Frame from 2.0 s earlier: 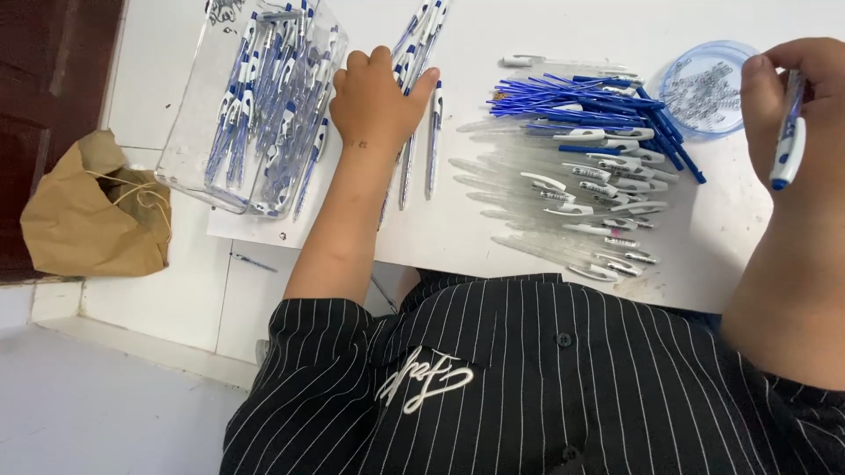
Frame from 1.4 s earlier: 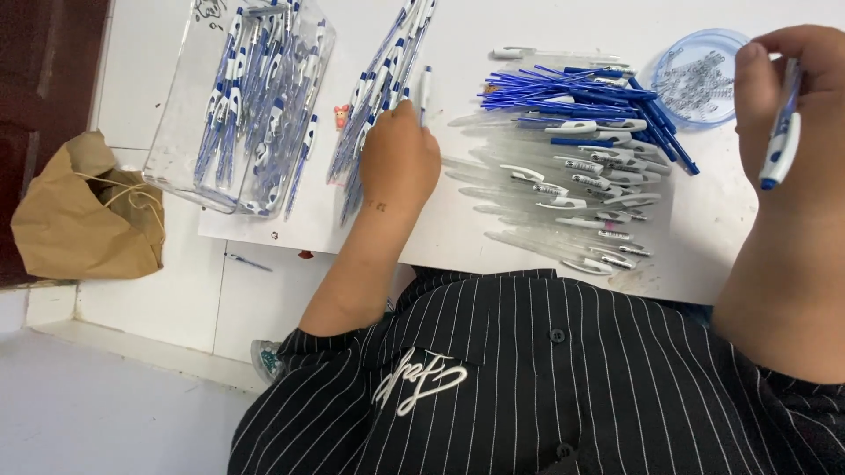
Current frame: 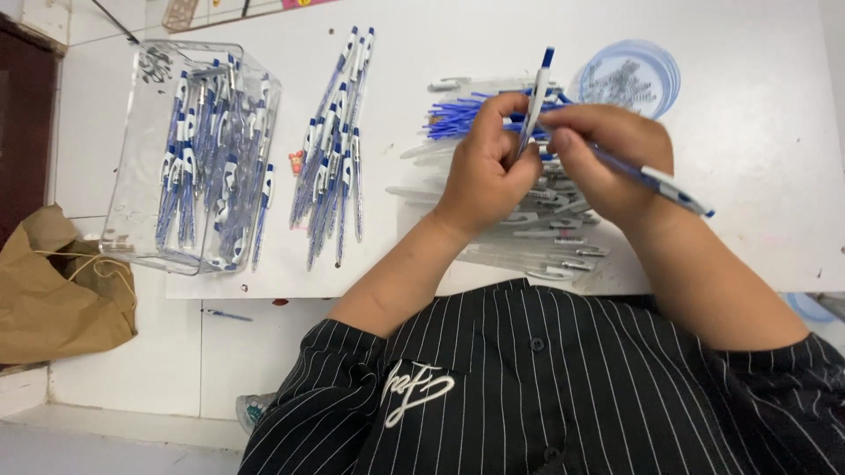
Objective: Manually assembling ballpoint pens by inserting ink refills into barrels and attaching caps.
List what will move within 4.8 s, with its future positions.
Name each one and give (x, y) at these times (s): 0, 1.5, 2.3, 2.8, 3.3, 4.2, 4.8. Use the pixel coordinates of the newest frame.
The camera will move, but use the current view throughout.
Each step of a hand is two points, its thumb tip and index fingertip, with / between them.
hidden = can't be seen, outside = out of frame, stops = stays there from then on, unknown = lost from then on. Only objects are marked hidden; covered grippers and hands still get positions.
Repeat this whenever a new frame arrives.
blue and white ballpoint pen: (634, 172) (651, 138) (659, 140) (674, 153) (757, 75) (630, 151) (710, 104)
clear pen with white clip: (529, 121) (533, 134) (534, 138) (531, 134) (560, 149) (565, 119) (637, 74)
dark blue pen plunger: (547, 58) (561, 53) (566, 58) (560, 51) (661, 59) hidden hidden
left hand: (536, 151)/(535, 114) (537, 132)/(548, 75) (540, 135)/(556, 78) (540, 132)/(543, 70) (565, 160)/(585, 99) (504, 100)/(497, 104) (544, 129)/(554, 118)
right hand: (558, 135)/(545, 118) (582, 116)/(561, 80) (577, 115)/(568, 100) (644, 94)/(595, 70) (678, 35)/(681, 30) (561, 127)/(559, 110) (661, 46)/(632, 64)

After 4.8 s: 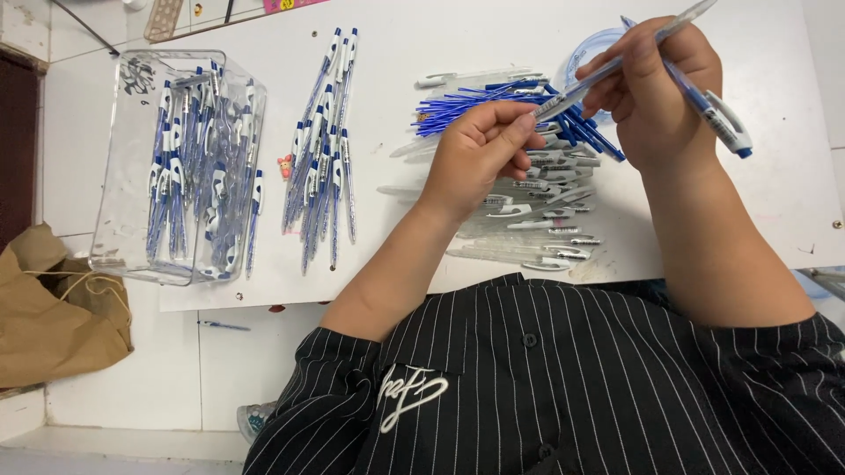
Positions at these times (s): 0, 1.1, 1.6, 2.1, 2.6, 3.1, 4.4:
blue and white ballpoint pen: (691, 90) (759, 53) (702, 61) (716, 64) (654, 82) (557, 173) (581, 168)
clear pen with white clip: (618, 63) (675, 21) (630, 51) (634, 48) (619, 36) hidden hidden
thin blue ink refill: (570, 95) (569, 78) (557, 79) (565, 87) (476, 106) hidden hidden
left hand: (529, 123)/(539, 112) (520, 120)/(522, 118) (513, 115)/(515, 113) (527, 126)/(529, 124) (457, 110)/(464, 103) (456, 107)/(455, 91) (286, 121)/(289, 117)
right hand: (639, 34)/(613, 54) outside/(689, 20) (619, 36)/(633, 44) (621, 39)/(638, 40) (615, 64)/(626, 51) (511, 172)/(508, 149) (531, 137)/(514, 105)

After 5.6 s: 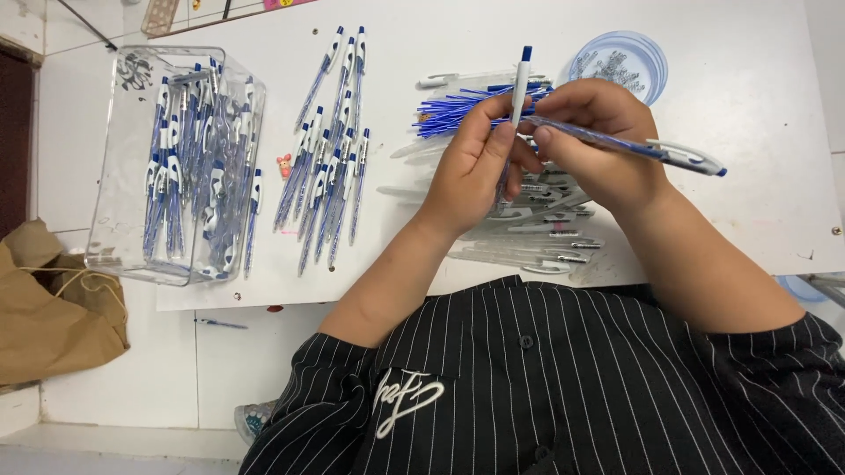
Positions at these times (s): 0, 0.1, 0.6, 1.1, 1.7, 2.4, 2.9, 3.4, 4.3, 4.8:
blue and white ballpoint pen: (627, 145) (630, 141) (631, 148) (671, 116) (655, 122) (657, 142) (674, 115) (558, 179) (729, 82) (787, 55)
clear pen with white clip: (512, 132) (514, 132) (517, 137) (519, 178) (497, 169) (503, 171) (504, 174) (497, 163) (623, 51) (665, 30)
dark blue pen plunger: (526, 54) (530, 55) (535, 60) (561, 113) (538, 70) (537, 73) (597, 91) hidden hidden hidden
thin blue ink refill: hidden hidden hidden hidden hidden hidden hidden hidden (554, 115) (504, 98)
left hand: (509, 124)/(528, 101) (511, 126)/(529, 102) (526, 143)/(529, 108) (535, 188)/(548, 115) (513, 153)/(528, 87) (524, 172)/(524, 84) (530, 155)/(537, 95) (438, 100)/(455, 102) (525, 138)/(530, 134) (498, 120)/(498, 117)
right hand: (542, 134)/(543, 112) (539, 132)/(545, 114) (535, 129)/(538, 121) (575, 90)/(556, 103) (566, 106)/(567, 72) (607, 78)/(575, 66) (597, 63)/(603, 46) (501, 188)/(499, 139) (657, 25)/(641, 37) (729, 16)/(733, 18)

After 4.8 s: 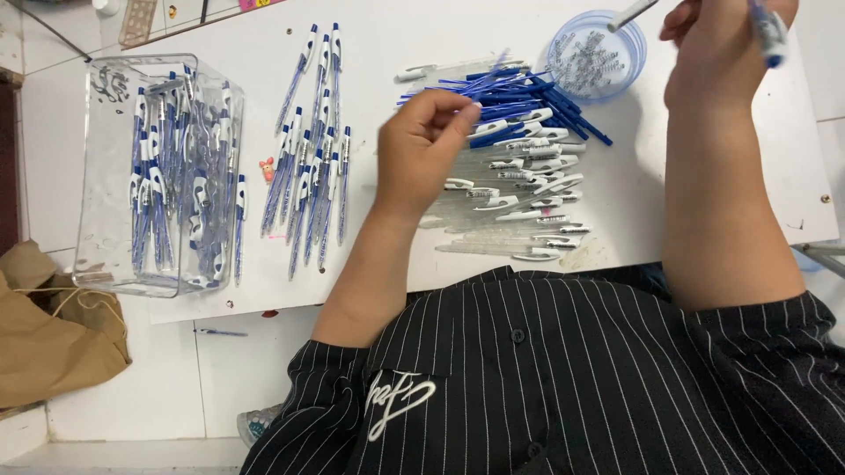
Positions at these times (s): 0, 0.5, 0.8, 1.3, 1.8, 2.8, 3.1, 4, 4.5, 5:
blue and white ballpoint pen: (763, 26) (677, 53) (642, 106) (527, 187) (529, 177) (656, 112) (632, 110) (656, 77) (696, 60) (648, 92)
clear pen with white clip: (639, 9) (623, 23) (585, 42) hidden hidden hidden hidden hidden hidden hidden
clear pen with white clip: (297, 77) (297, 77) (297, 77) (297, 77) (283, 90) (512, 73) (509, 87) (503, 127) (507, 143) (487, 137)
dark blue pen plunger: hidden hidden hidden hidden hidden outside (505, 10) (538, 50) (567, 61) (530, 33)
left hand: (473, 113)/(473, 109) (460, 110)/(454, 125) (460, 115)/(458, 118) (417, 99)/(415, 100) (270, 89)/(270, 102) (513, 119)/(526, 70) (518, 126)/(516, 78) (493, 166)/(516, 63) (491, 181)/(539, 86) (487, 168)/(509, 63)
right hand: outside outside/(666, 1) (586, 28)/(596, 40) (490, 174)/(489, 167) (491, 156)/(489, 154) (570, 83)/(568, 55) (537, 86)/(545, 74) (579, 46)/(559, 27) (584, 44)/(564, 49) (569, 66)/(526, 55)

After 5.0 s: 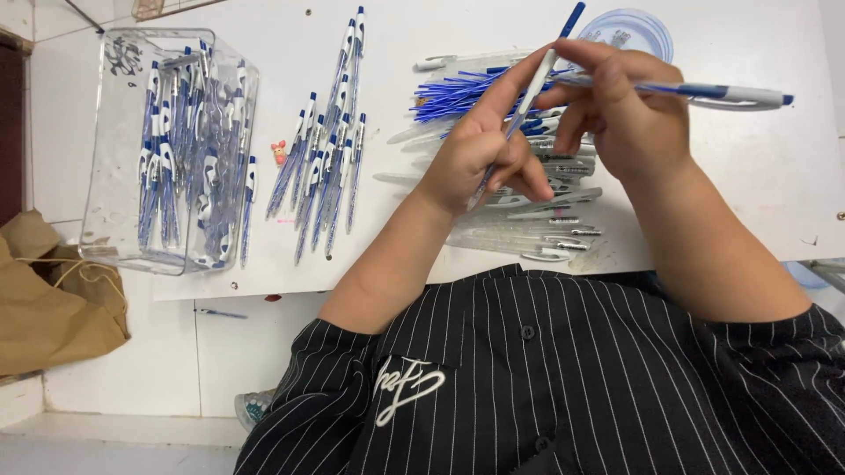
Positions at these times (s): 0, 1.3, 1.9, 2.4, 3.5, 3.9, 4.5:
blue and white ballpoint pen: (687, 91) (766, 77) (608, 118) (585, 145) (820, 48) (687, 88) (721, 64)
clear pen with white clip: (514, 128) (536, 132) (489, 109) (503, 110) (686, 64) (616, 79) (651, 72)
dark blue pen plunger: (570, 22) (639, 33) hidden hidden hidden hidden hidden
thin blue ink refill: hidden hidden hidden hidden (560, 69) (558, 85) (531, 69)
left hand: (513, 159)/(544, 53) (528, 175)/(571, 73) (490, 79)/(491, 33) (481, 73)/(470, 53) (521, 89)/(537, 88) (522, 91)/(539, 91) (499, 84)/(510, 80)
right hand: (608, 59)/(561, 46) (678, 1)/(666, 5) (563, 96)/(568, 66) (523, 153)/(529, 104) (708, 11)/(676, 36) (595, 46)/(599, 59) (633, 24)/(643, 34)

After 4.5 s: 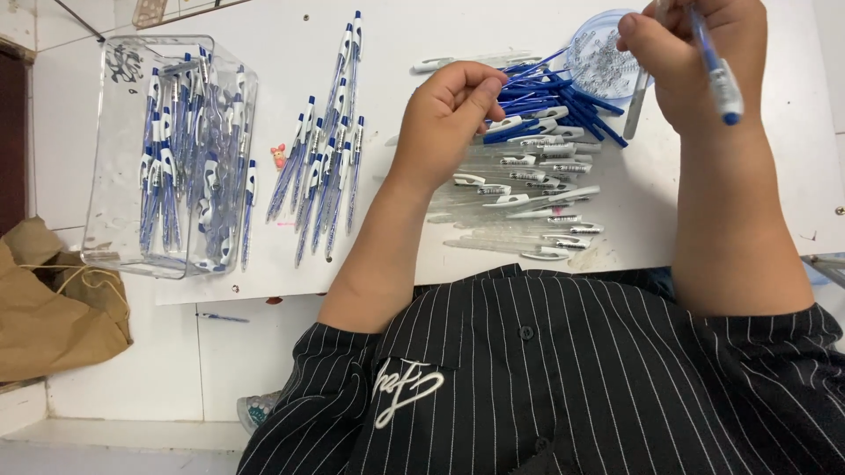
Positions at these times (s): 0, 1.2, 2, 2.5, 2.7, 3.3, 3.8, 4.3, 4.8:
blue and white ballpoint pen: (714, 63) (682, 134) (741, 144) (683, 100) (648, 93) (499, 156) (558, 151) (632, 107) (621, 103)
clear pen with white clip: (644, 73) (660, 117) (717, 114) (662, 60) (637, 54) hidden hidden hidden hidden
thin blue ink refill: (526, 71) (498, 98) hidden hidden hidden hidden hidden hidden hidden
clear pen with white clip: (355, 175) (355, 175) (355, 175) (355, 175) (354, 172) (350, 162) (342, 127) (499, 94) (496, 96)
left hand: (494, 86)/(505, 83) (477, 112)/(482, 108) (485, 102)/(487, 89) (476, 105)/(475, 92) (405, 111)/(402, 98) (361, 160)/(347, 160) (357, 121)/(348, 118) (503, 97)/(510, 71) (507, 99)/(500, 86)
right hand: (626, 25)/(636, 35) (648, 139)/(672, 136) (735, 156)/(716, 124) (652, 70)/(667, 68) (615, 68)/(640, 48) (457, 161)/(488, 129) (496, 138)/(502, 99) (543, 82)/(543, 59) (524, 96)/(520, 78)

